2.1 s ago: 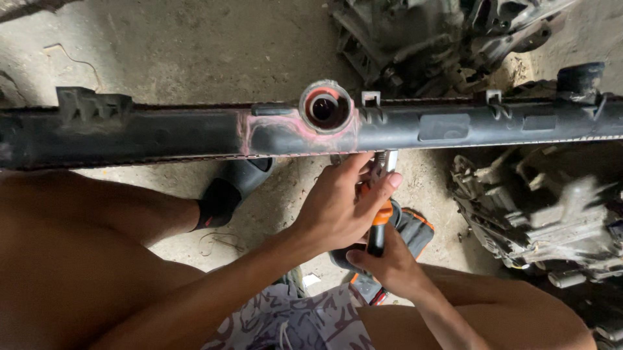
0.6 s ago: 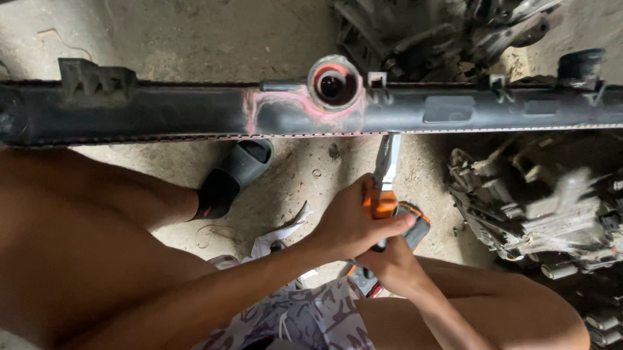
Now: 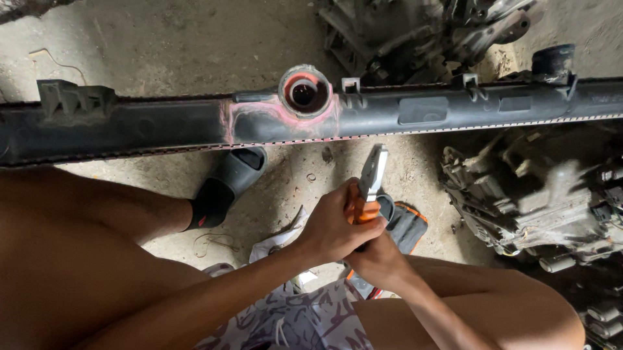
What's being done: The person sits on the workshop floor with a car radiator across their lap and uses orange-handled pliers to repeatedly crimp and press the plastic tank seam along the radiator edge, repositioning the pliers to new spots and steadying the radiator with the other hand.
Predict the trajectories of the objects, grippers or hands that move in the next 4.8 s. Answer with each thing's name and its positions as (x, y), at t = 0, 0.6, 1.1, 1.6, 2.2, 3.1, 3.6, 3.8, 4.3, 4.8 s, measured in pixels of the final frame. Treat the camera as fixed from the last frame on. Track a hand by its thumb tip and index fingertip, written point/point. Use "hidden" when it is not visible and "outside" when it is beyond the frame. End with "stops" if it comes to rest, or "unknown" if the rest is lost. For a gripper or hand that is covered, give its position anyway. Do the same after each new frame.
orange-handled pliers: (367, 208) (355, 205) (330, 175) (345, 176) (337, 165) (352, 174) (341, 165) (347, 170) stops
car radiator with black plastic tank: (354, 115) (363, 110) (342, 109) (345, 108) stops
left hand: (384, 225)/(364, 209) (344, 167)/(372, 81) (317, 139)/(329, 73) (316, 139)/(337, 67) (316, 133)/(323, 79) (320, 134)/(331, 71) (322, 131)/(335, 73) (323, 135)/(337, 70) (319, 132)/(327, 76) (323, 131)/(332, 74)
right hand: (341, 249)/(338, 229) (333, 192)/(344, 196) (315, 155)/(321, 150) (326, 153)/(329, 149) (314, 152)/(321, 159) (331, 152)/(335, 148) (319, 153)/(329, 161) (327, 159)/(334, 151) (320, 156)/(329, 159) (327, 157)/(335, 157)

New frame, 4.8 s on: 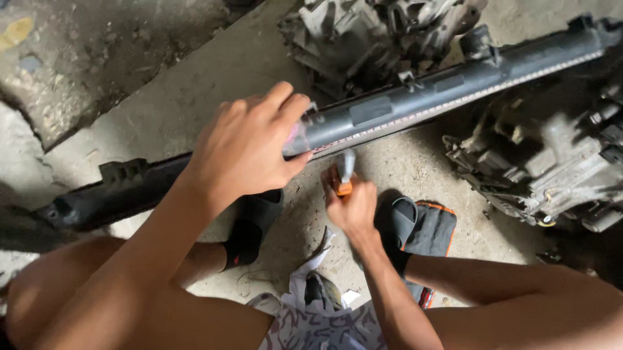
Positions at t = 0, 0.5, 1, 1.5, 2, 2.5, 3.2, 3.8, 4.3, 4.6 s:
orange-handled pliers: (344, 185) (344, 187) (357, 182) (366, 173) (388, 159) (400, 160) (395, 205) (349, 215) (356, 212) (358, 211)
left hand: (305, 155)/(299, 110) (301, 158)/(298, 110) (304, 159)/(300, 107) (301, 159)/(298, 105) (300, 157)/(299, 105) (297, 155)/(294, 104) (367, 234)/(352, 175) (360, 213)/(343, 210) (361, 196)/(351, 194) (363, 190)/(353, 189)
right hand: (325, 180)/(332, 178) (325, 182)/(330, 181) (332, 174)/(338, 184) (340, 167)/(339, 171) (362, 149)/(354, 159) (380, 147)/(370, 150) (370, 243)/(367, 224) (336, 247)/(337, 219) (345, 252)/(343, 231) (347, 250)/(349, 240)

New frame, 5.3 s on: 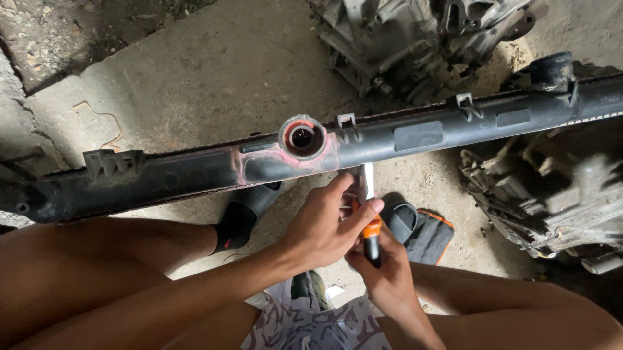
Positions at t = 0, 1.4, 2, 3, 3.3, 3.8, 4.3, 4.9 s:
orange-handled pliers: (371, 223) (384, 225) (373, 216) (368, 212) (370, 213) (377, 219) (382, 220) (368, 215)
left hand: (381, 206)/(370, 202) (404, 246)/(389, 254) (385, 243)/(375, 218) (381, 237)/(367, 218) (387, 240)/(379, 220) (393, 244)/(381, 250) (402, 247)/(389, 233) (381, 240)/(363, 222)
right hand: (349, 256)/(350, 239) (380, 297)/(371, 269) (354, 269)/(356, 259) (354, 256)/(352, 230) (357, 261)/(357, 232) (376, 281)/(366, 250) (374, 279)/(368, 269) (354, 261)/(350, 235)

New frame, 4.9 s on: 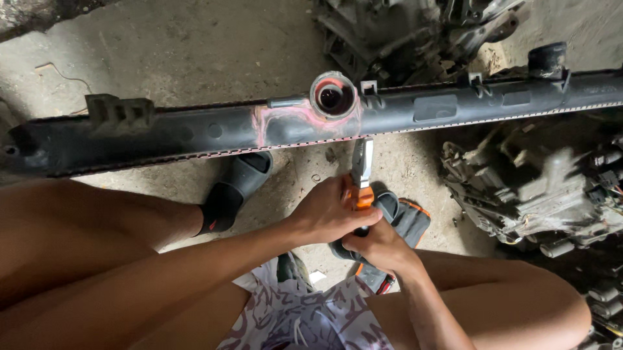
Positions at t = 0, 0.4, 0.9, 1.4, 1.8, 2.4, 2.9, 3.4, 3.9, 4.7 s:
orange-handled pliers: (363, 195) (363, 193) (364, 194) (367, 197) (366, 200) (379, 203) (379, 191) (365, 204) (349, 179) (346, 177)
left hand: (379, 217)/(359, 202) (379, 213)/(359, 197) (380, 214)/(361, 192) (386, 216)/(367, 203) (385, 220)/(380, 202) (395, 221)/(387, 219) (388, 214)/(372, 197) (329, 214)/(334, 211) (326, 141)/(344, 86) (332, 136)/(352, 82)
right hand: (346, 242)/(341, 216) (345, 240)/(338, 215) (345, 239)/(342, 214) (348, 247)/(351, 227) (352, 249)/(353, 228) (377, 269)/(361, 245) (365, 239)/(364, 228) (331, 217)/(327, 209) (333, 161)/(337, 149) (328, 168)/(333, 157)

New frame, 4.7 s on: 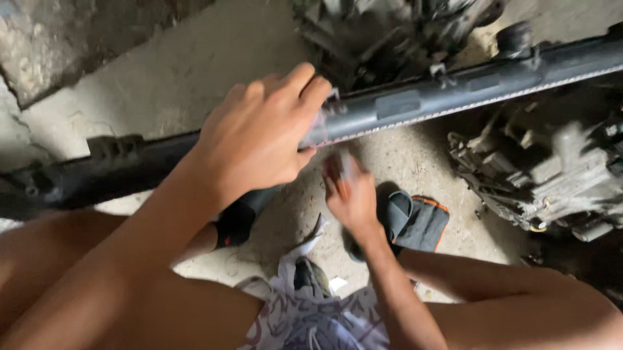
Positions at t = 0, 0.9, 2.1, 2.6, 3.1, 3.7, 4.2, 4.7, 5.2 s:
orange-handled pliers: (344, 183) (355, 170) (339, 265) (316, 269) (319, 266) (342, 247) (362, 224) (350, 209) (347, 206)
left hand: (311, 146)/(319, 94) (310, 150)/(323, 95) (346, 282)/(319, 257) (301, 278)/(288, 258) (304, 266)/(299, 247) (322, 250)/(333, 226) (369, 233)/(340, 219) (356, 215)/(334, 198) (353, 215)/(331, 197)
right hand: (325, 176)/(328, 165) (328, 159)/(335, 160) (410, 285)/(393, 256) (365, 288)/(355, 254) (366, 257)/(365, 229) (347, 285)/(326, 251) (358, 278)/(350, 231) (342, 262)/(338, 223) (334, 252)/(329, 215)

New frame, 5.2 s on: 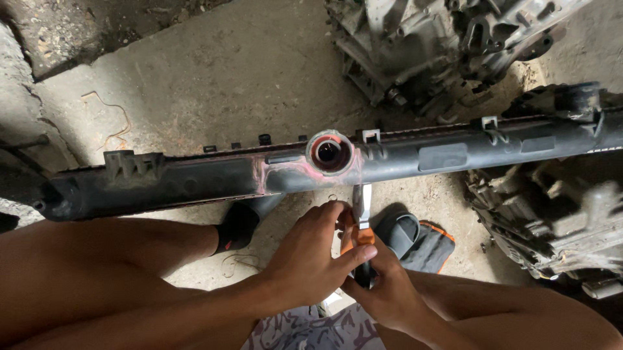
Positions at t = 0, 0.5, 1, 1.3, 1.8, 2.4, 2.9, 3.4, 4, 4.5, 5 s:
orange-handled pliers: (364, 237) (368, 241) (364, 242) (362, 245) (376, 246) (368, 224) (362, 219) (363, 220) (361, 213) (377, 222) (379, 221)
left hand: (371, 252)/(349, 226) (377, 260)/(353, 229) (378, 262)/(359, 247) (385, 276)/(378, 239) (400, 279)/(397, 281) (381, 249)/(366, 230) (375, 242)/(360, 214) (380, 244)/(360, 218) (380, 239)/(373, 220) (397, 244)/(397, 244) (400, 243)/(386, 224)
right hand: (342, 279)/(343, 241) (346, 284)/(349, 247) (340, 300)/(344, 246) (349, 301)/(346, 266) (376, 327)/(363, 279) (351, 275)/(353, 244) (338, 263)/(340, 233) (340, 261)/(343, 233) (350, 263)/(348, 236) (372, 286)/(368, 263) (369, 273)/(369, 248)

